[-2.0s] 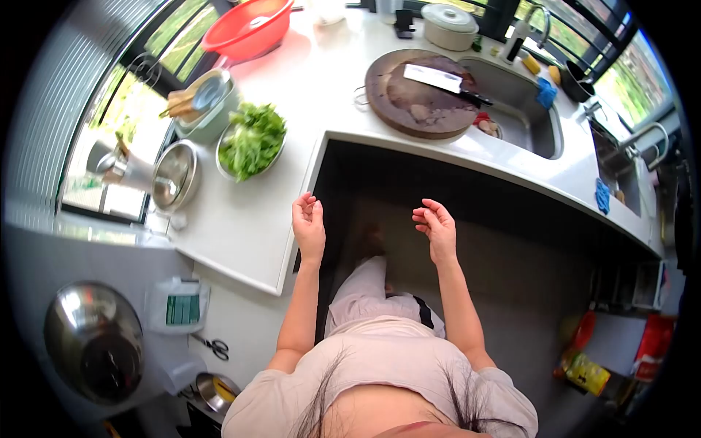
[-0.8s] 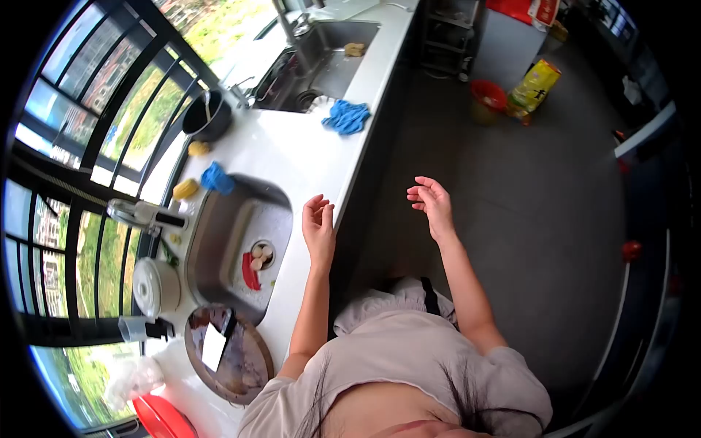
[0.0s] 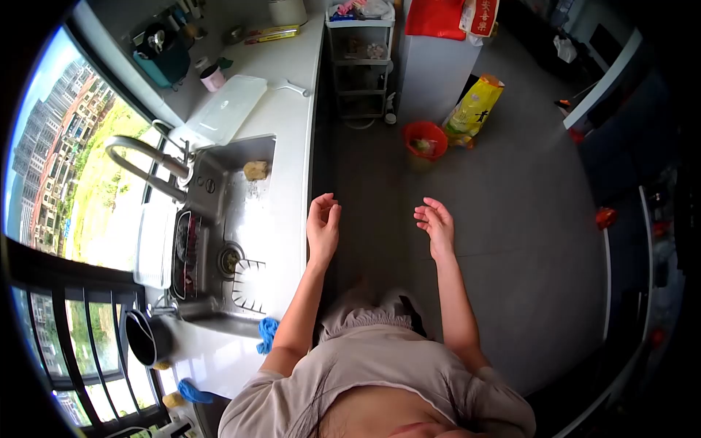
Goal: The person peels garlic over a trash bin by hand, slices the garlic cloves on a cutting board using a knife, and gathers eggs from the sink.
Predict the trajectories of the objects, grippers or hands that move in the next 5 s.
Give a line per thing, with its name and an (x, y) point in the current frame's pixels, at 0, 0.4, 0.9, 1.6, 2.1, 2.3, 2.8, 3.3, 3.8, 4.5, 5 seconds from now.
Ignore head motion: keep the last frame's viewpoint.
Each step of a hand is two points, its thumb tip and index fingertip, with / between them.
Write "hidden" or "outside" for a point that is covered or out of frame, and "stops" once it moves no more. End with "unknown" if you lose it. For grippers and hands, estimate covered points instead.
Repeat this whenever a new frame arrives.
garlic bulb: hidden hidden hidden hidden hidden hidden hidden (393, 49) (450, 79) (433, 133) (430, 128)
left hand: (336, 205)/(333, 195) (355, 111)/(353, 106) (360, 56)/(358, 55) (344, 46)/(343, 46) (343, 55)/(341, 57) (344, 55)/(342, 56) (347, 56)/(345, 57) (382, 52)/(381, 52) (452, 82)/(448, 79) (434, 131)/(432, 133) (427, 129)/(428, 125)
right hand: (428, 206)/(424, 198) (423, 121)/(420, 117) (407, 59)/(403, 57) (378, 51)/(377, 51) (376, 57)/(377, 56) (376, 57)/(377, 56) (373, 52)/(376, 51) (395, 47)/(394, 49) (453, 76)/(449, 78) (437, 132)/(431, 133) (431, 130)/(428, 127)

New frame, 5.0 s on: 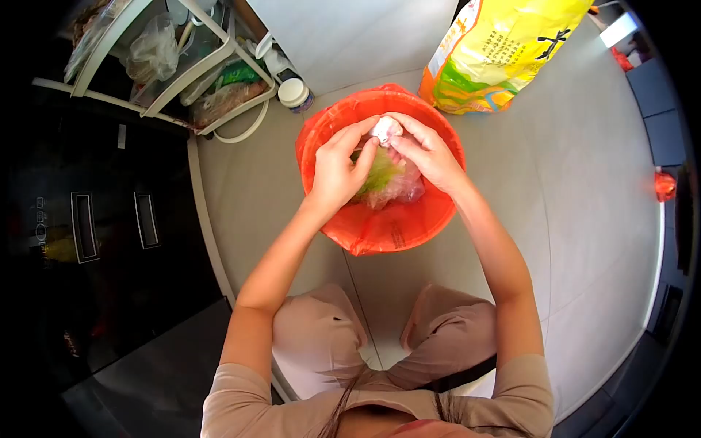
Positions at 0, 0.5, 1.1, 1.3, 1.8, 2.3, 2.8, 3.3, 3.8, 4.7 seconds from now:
garlic bulb: (386, 129) (398, 154) (394, 162) (398, 160) (392, 162) (387, 165) (393, 154) (385, 160) (397, 159) (390, 167)
left hand: (374, 140)/(373, 120) (386, 168)/(385, 164) (376, 168)/(372, 164) (382, 172)/(382, 162) (382, 176)/(376, 174) (360, 164)/(359, 161) (375, 170)/(374, 162) (372, 172)/(367, 171) (351, 160)/(352, 159) (368, 166)/(372, 161)
right hand: (391, 139)/(380, 120) (399, 162)/(385, 149) (400, 169)/(387, 149) (401, 169)/(390, 140) (394, 173)/(390, 144) (395, 173)/(383, 146) (399, 163)/(391, 136) (389, 170)/(385, 147) (408, 166)/(393, 142) (387, 186)/(379, 153)

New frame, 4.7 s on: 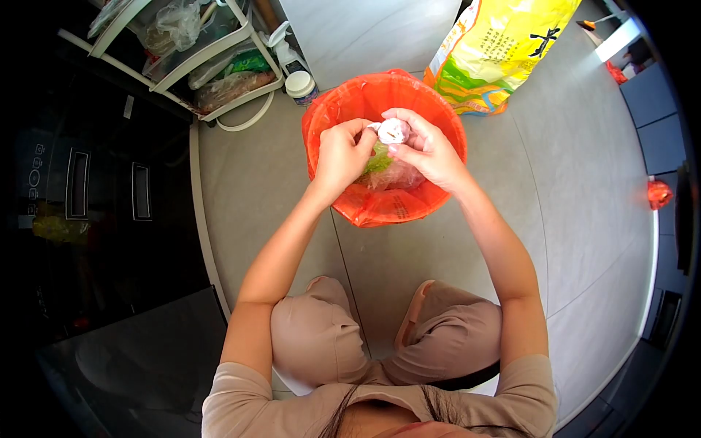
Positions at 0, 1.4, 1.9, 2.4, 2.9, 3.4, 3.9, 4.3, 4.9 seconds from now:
left hand: (371, 131)/(375, 129) (382, 148)/(381, 137) (389, 142)/(387, 131) (377, 135)/(372, 134) (379, 131)/(373, 123) (387, 152)/(383, 138) (391, 149)/(384, 140) (389, 142)/(387, 119) (395, 150)/(397, 131)
right hand: (390, 148)/(383, 116) (396, 155)/(388, 126) (392, 150)/(395, 124) (390, 146)/(397, 123) (397, 146)/(395, 115) (391, 155)/(387, 128) (395, 154)/(388, 126) (397, 147)/(390, 117) (402, 142)/(396, 125)

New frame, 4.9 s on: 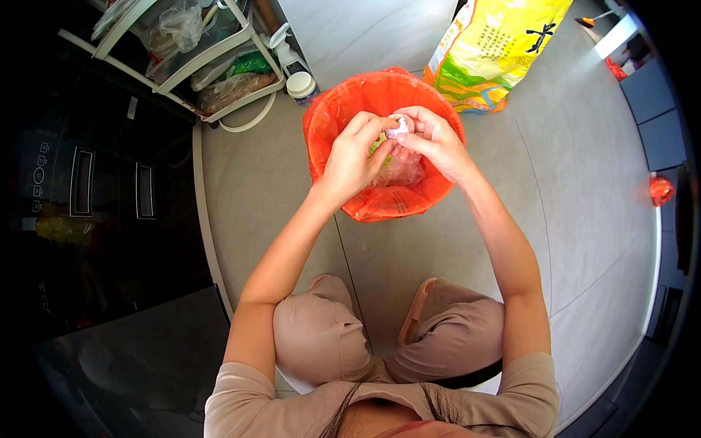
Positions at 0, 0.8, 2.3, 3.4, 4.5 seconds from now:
left hand: (392, 143)/(394, 125) (388, 141)/(390, 128) (391, 142)/(383, 139) (377, 130)/(384, 137) (361, 122)/(371, 122)
right hand: (399, 135)/(393, 119) (401, 137)/(394, 118) (389, 149)/(382, 125) (392, 145)/(386, 120) (399, 138)/(394, 109)

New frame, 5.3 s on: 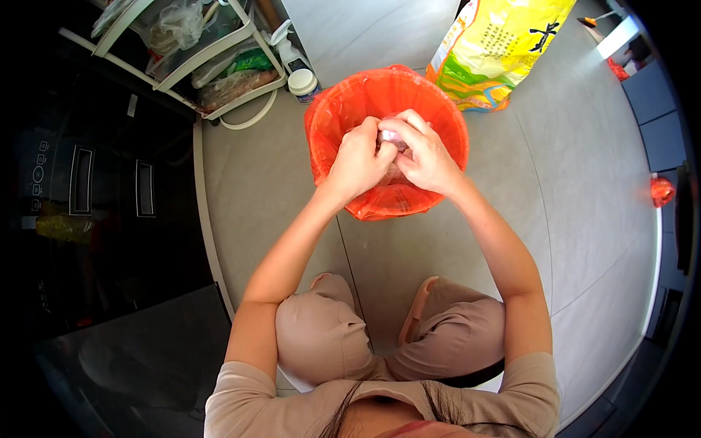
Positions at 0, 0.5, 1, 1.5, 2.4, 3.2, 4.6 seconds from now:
garlic bulb: (391, 136) (396, 135) (407, 128) (405, 127) (398, 129) (390, 141) (389, 137)
left hand: (385, 141)/(379, 135) (380, 137)/(382, 133) (379, 133)/(388, 126) (382, 129)/(390, 131) (387, 133)/(384, 122) (379, 126)/(381, 132) (377, 139)/(382, 133)
right hand: (396, 151)/(383, 130) (394, 148)/(383, 123) (410, 136)/(395, 114) (407, 134)/(395, 117) (395, 140)/(390, 113) (391, 150)/(382, 124) (392, 145)/(384, 127)

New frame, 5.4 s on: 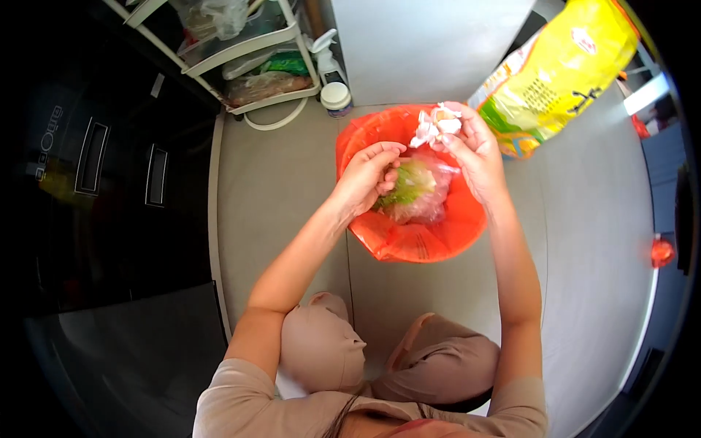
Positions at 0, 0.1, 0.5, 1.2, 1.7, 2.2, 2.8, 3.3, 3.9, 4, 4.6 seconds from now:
garlic bulb: (440, 124) (419, 96) outside hidden hidden hidden hidden hidden hidden hidden hidden
handful of garlic cloves: hidden hidden (254, 37) (90, 17) hidden hidden hidden hidden hidden hidden hidden
left hand: (394, 150)/(402, 149) (379, 126)/(389, 126) (252, 10)/(265, 6) unknown
right hand: (445, 134)/(443, 108) (423, 104)/(422, 78) outside unknown

